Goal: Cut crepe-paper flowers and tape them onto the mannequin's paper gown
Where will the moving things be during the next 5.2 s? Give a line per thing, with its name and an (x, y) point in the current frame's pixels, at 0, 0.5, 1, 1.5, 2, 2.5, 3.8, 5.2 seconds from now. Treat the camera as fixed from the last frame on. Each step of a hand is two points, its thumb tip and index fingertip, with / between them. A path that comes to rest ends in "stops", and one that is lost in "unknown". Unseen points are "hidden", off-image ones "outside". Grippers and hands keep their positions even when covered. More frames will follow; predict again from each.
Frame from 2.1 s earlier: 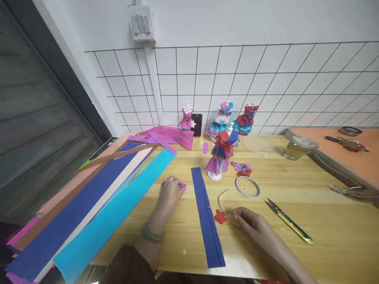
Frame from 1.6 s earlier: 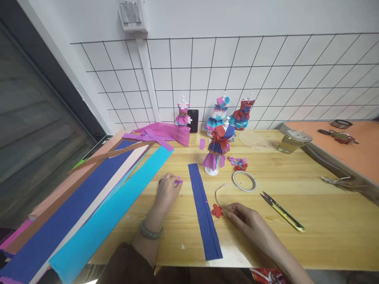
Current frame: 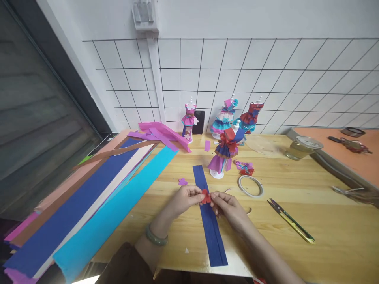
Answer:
red paper flower: (205, 197) (202, 194) (203, 192) (204, 188) (204, 188) (204, 188) (206, 189) (201, 191)
left hand: (207, 196)/(205, 199) (204, 193)/(202, 196) (201, 190)/(199, 188) (202, 192)/(206, 192) (202, 192)/(206, 192) (202, 192)/(207, 193) (197, 184)/(197, 189) (200, 187)/(199, 193)
right hand: (211, 194)/(211, 204) (206, 190)/(204, 185) (208, 190)/(208, 184) (207, 190)/(208, 182) (207, 191)/(208, 182) (206, 191)/(207, 182) (211, 190)/(210, 182) (207, 190)/(204, 192)

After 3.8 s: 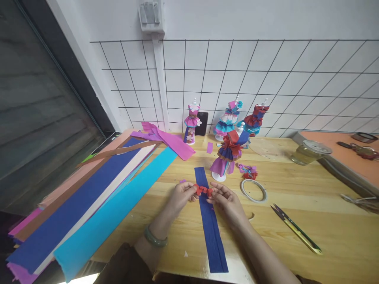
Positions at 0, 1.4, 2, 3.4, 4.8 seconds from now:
red paper flower: (199, 190) (199, 198) (200, 202) (198, 196) (202, 200)
yellow and black thread snips: (296, 229) (296, 229) (296, 229) (275, 213) (211, 209)
left hand: (199, 186)/(198, 191) (202, 190)/(200, 195) (203, 196)/(201, 200) (201, 190)/(199, 195) (204, 194)/(202, 198)
right hand: (213, 193)/(212, 184) (208, 193)/(206, 194) (208, 195)/(205, 193) (281, 220)/(276, 220) (212, 203)/(209, 214)

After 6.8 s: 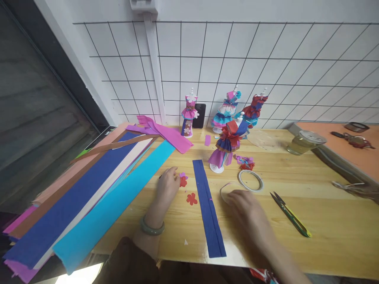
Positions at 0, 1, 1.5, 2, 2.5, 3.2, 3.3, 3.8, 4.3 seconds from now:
red paper flower: (192, 199) (203, 186) (203, 185) (205, 185) (229, 161) (229, 160) (229, 160) (231, 159) (220, 166)
left hand: (177, 175)/(177, 168) (206, 189)/(204, 181) (206, 191)/(203, 176) (207, 191)/(203, 176) (206, 182)/(203, 174) (218, 163)/(212, 155) (215, 162)/(209, 153) (216, 163)/(200, 152) (218, 168)/(208, 156)
right hand: (233, 204)/(227, 198) (209, 185)/(209, 191) (205, 188)/(202, 186) (210, 185)/(207, 184) (232, 163)/(229, 160) (234, 163)/(230, 160) (234, 162)/(231, 160) (234, 162)/(232, 162) (224, 168)/(225, 167)

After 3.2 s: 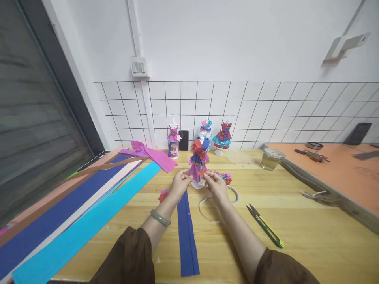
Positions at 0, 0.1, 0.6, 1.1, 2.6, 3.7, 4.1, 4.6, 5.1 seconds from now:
red paper flower: (203, 173) (203, 173) (205, 172) (198, 181) (193, 194) (195, 197) stops
left hand: (193, 176)/(191, 171) (192, 176)/(188, 169) (193, 178)/(182, 170) (195, 182)/(189, 173) (190, 180)/(185, 173) (200, 188)/(196, 190) (202, 203)/(200, 196) (204, 207)/(203, 199) (207, 212)/(207, 201)
right hand: (205, 174)/(205, 174) (206, 174)/(205, 174) (206, 174)/(206, 175) (199, 180)/(202, 181) (194, 195)/(196, 195) (203, 179)/(202, 185) (206, 178)/(204, 183) (207, 184)/(211, 192) (208, 197)/(208, 195)

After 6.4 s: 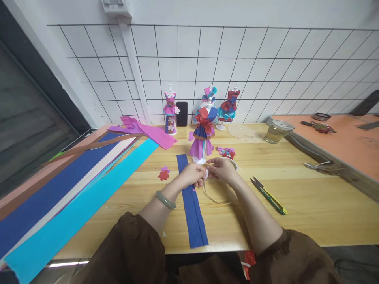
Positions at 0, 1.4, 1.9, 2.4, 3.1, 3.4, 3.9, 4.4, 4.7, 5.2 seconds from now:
strip of white tape: (207, 193) (206, 190) (206, 194) (205, 197) (199, 198) (199, 199) (198, 199) (199, 201) (199, 201) (203, 201)
left hand: (208, 173)/(206, 178) (205, 171)/(203, 175) (197, 163)/(196, 167) (202, 166)/(198, 171) (201, 167)/(202, 171) (201, 166)/(203, 170) (204, 170)/(202, 172) (201, 166)/(199, 169) (197, 164)/(193, 172) (195, 163)/(194, 168)
right hand: (206, 167)/(207, 164) (207, 166)/(207, 163) (210, 164)/(210, 161) (207, 169)/(207, 169) (203, 175)/(208, 177) (202, 174)/(204, 174) (201, 168)/(201, 170) unknown

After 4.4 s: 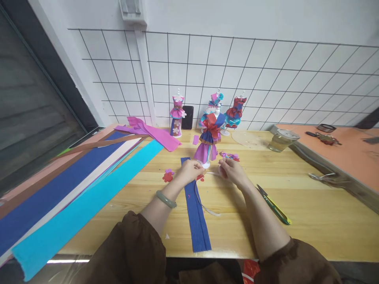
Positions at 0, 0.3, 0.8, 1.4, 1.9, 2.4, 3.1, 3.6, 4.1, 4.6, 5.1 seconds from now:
yellow and black thread snips: (274, 205) (274, 205) (274, 205) (274, 205) (274, 205) (274, 205) (267, 198) (257, 199) (234, 188) (232, 185) (238, 183)
strip of white tape: (203, 205) (203, 205) (206, 205) (225, 200) (218, 209) (216, 208) (212, 208) (212, 209) (211, 210) stops
left hand: (206, 170)/(203, 173) (201, 167)/(197, 175) (199, 167)/(198, 172) (214, 173)/(209, 184) (228, 193)/(229, 185) (228, 188)/(224, 183) (228, 183)/(225, 181) (225, 181)/(224, 182) (224, 186)/(228, 185) (228, 190)/(230, 190) (225, 188)/(227, 188)

